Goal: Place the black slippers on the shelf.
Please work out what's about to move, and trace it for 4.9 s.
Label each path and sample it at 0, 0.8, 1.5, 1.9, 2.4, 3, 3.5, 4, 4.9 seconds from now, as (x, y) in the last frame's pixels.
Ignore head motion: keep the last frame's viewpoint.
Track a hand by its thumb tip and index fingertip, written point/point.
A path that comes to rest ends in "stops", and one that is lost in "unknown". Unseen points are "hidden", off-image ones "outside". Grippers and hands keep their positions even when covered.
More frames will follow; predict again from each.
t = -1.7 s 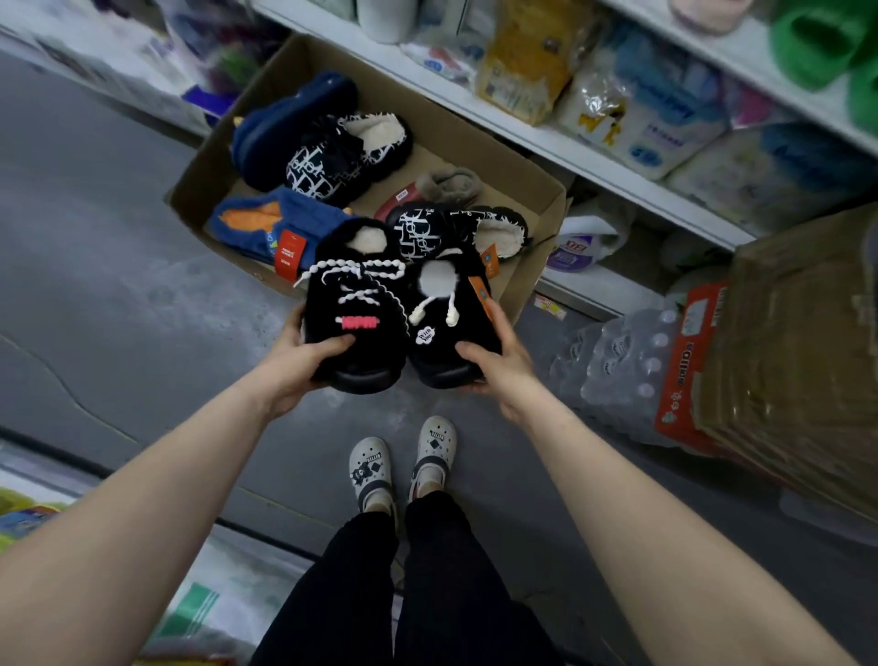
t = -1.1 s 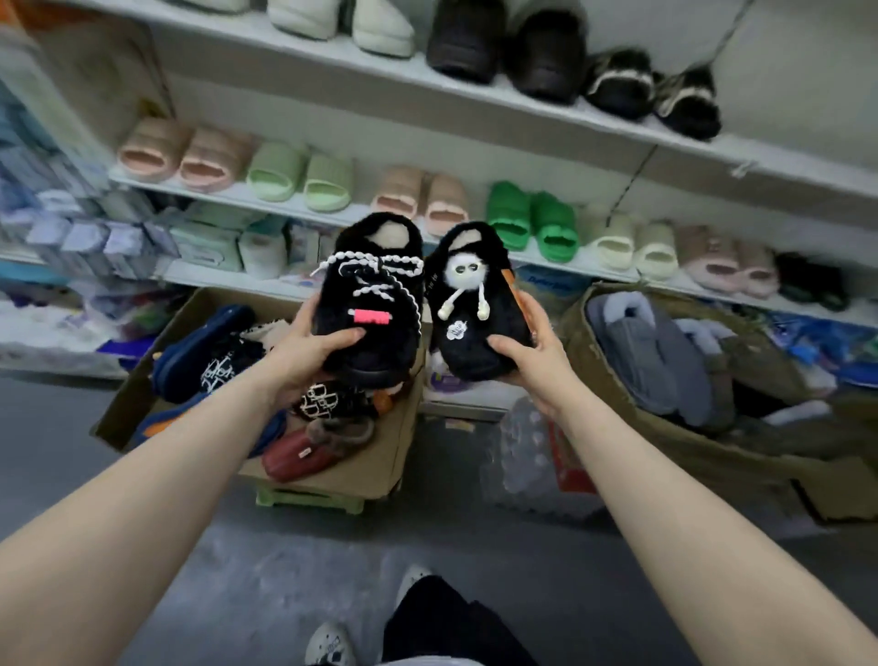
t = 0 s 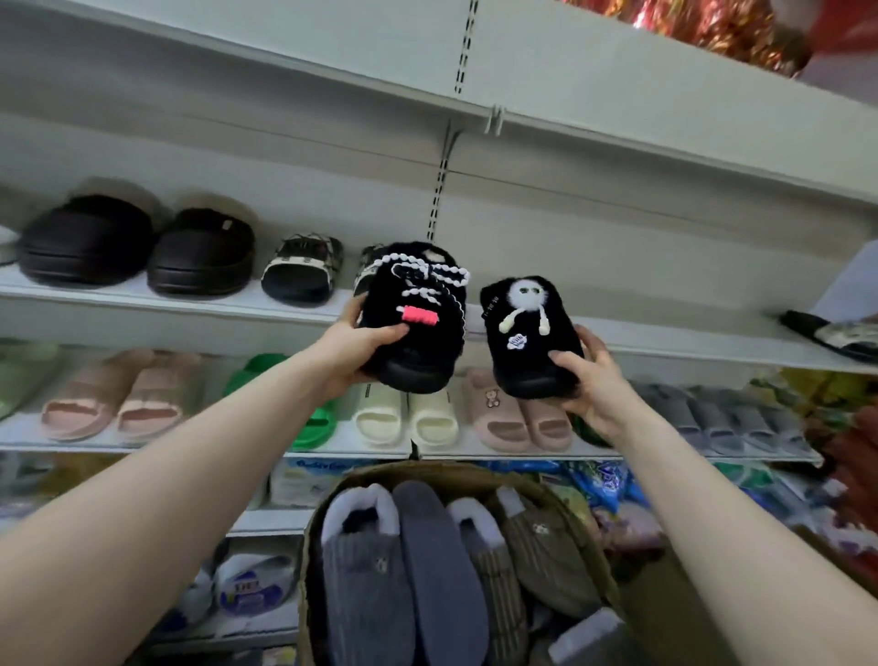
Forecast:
black fuzzy slipper with white laces and pink patch: (416, 316) (468, 290) (471, 276) stops
black fuzzy slipper with white pom-pom doll: (530, 334) (541, 298) (539, 285) stops
left hand: (407, 328)/(385, 294) (494, 323)/(478, 270) (502, 307)/(485, 263) (467, 324)/(460, 292) (214, 373)/(214, 342) outside outside outside outside
right hand: (550, 353)/(567, 326) (529, 329)/(548, 289) (537, 313)/(552, 279) (515, 317)/(515, 281) (298, 370)/(305, 331) outside outside (14, 647)/outside outside

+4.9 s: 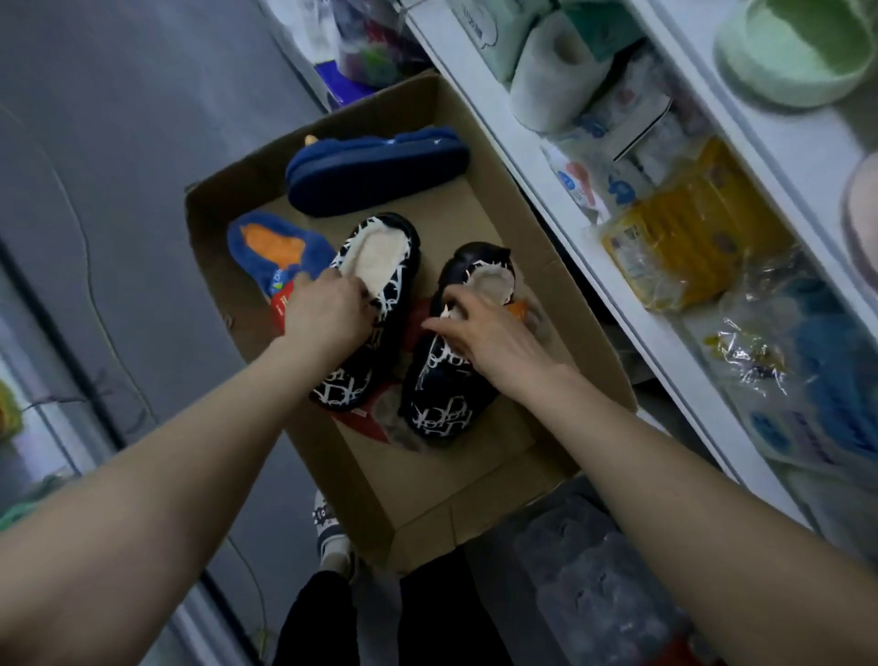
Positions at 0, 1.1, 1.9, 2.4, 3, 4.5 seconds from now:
black monogram slipper with bow: (365, 310) (388, 323) (346, 529) hidden hidden hidden
black monogram slipper with bow and orange tag: (457, 343) (474, 338) (567, 560) hidden hidden hidden
left hand: (367, 301)/(354, 292) (380, 365)/(350, 300) (316, 584)/(299, 453) unknown
right hand: (462, 341)/(426, 323) (459, 400)/(491, 367) outside/(661, 586) unknown

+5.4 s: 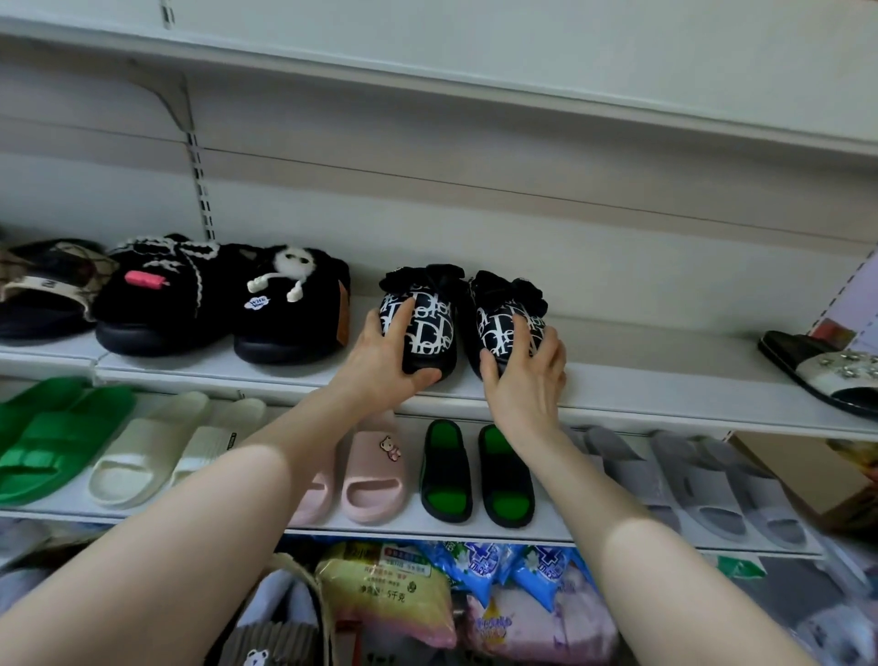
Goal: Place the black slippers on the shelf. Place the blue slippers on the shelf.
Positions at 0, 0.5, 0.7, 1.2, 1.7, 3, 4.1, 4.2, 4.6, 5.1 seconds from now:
left hand: (438, 371)/(410, 296) (394, 379)/(390, 323) (320, 393)/(322, 346) outside outside outside outside outside outside outside
right hand: (485, 360)/(516, 327) (486, 369)/(499, 319) (419, 385)/(429, 335) outside outside outside outside outside outside outside

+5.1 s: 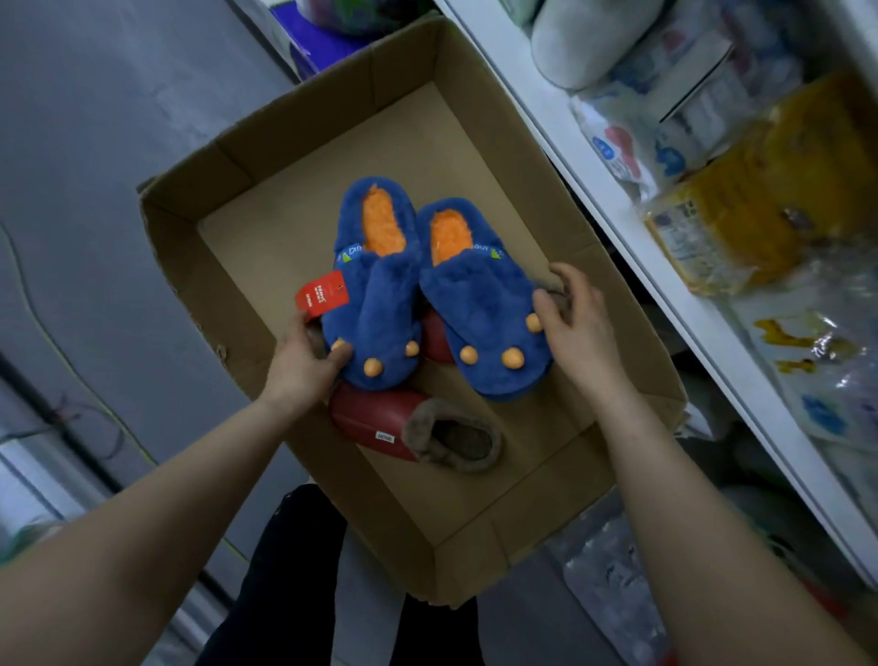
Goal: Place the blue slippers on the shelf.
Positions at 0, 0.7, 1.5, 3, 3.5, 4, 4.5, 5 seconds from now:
blue plush slipper with orange spikes and red tag: (375, 284) (421, 296) outside hidden hidden hidden hidden hidden
blue plush slipper with orange spikes: (483, 299) (542, 317) hidden hidden hidden hidden hidden hidden
left hand: (351, 345)/(314, 307) (392, 365)/(381, 293) outside unknown
right hand: (537, 293)/(546, 265) (559, 332)/(562, 317) outside unknown

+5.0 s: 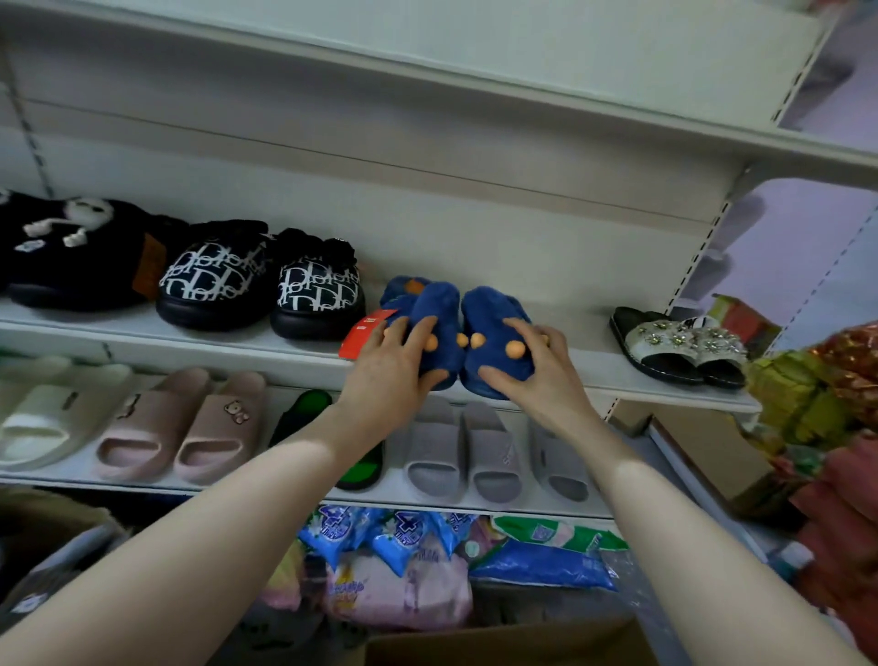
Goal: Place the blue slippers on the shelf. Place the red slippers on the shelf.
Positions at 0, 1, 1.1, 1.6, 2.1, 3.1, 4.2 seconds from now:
blue plush slipper with orange spikes and red tag: (423, 327) (411, 312) stops
blue plush slipper with orange spikes: (495, 339) (472, 311) stops
left hand: (437, 374)/(424, 321) (398, 342)/(398, 298) (362, 354)/(370, 309) outside unknown
right hand: (484, 372)/(507, 318) (460, 349)/(459, 303) (429, 357)/(422, 307) outside unknown

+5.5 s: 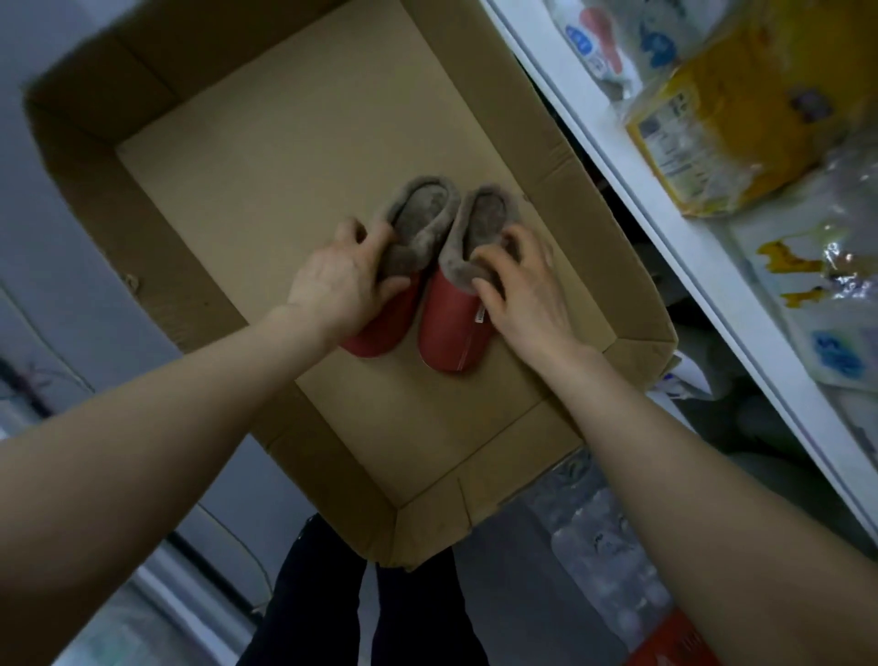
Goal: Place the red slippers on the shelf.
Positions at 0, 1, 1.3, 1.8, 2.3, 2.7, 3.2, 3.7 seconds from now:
red slipper with fur collar: (398, 268) (414, 308) (425, 435) hidden hidden hidden hidden hidden
red slipper with fur collar: (469, 280) (497, 308) (575, 399) outside hidden hidden hidden hidden
left hand: (407, 281)/(387, 238) (387, 362)/(389, 269) (367, 484)/(405, 340) unknown
right hand: (476, 283)/(480, 260) (491, 369)/(527, 296) (558, 511)/(624, 436) unknown

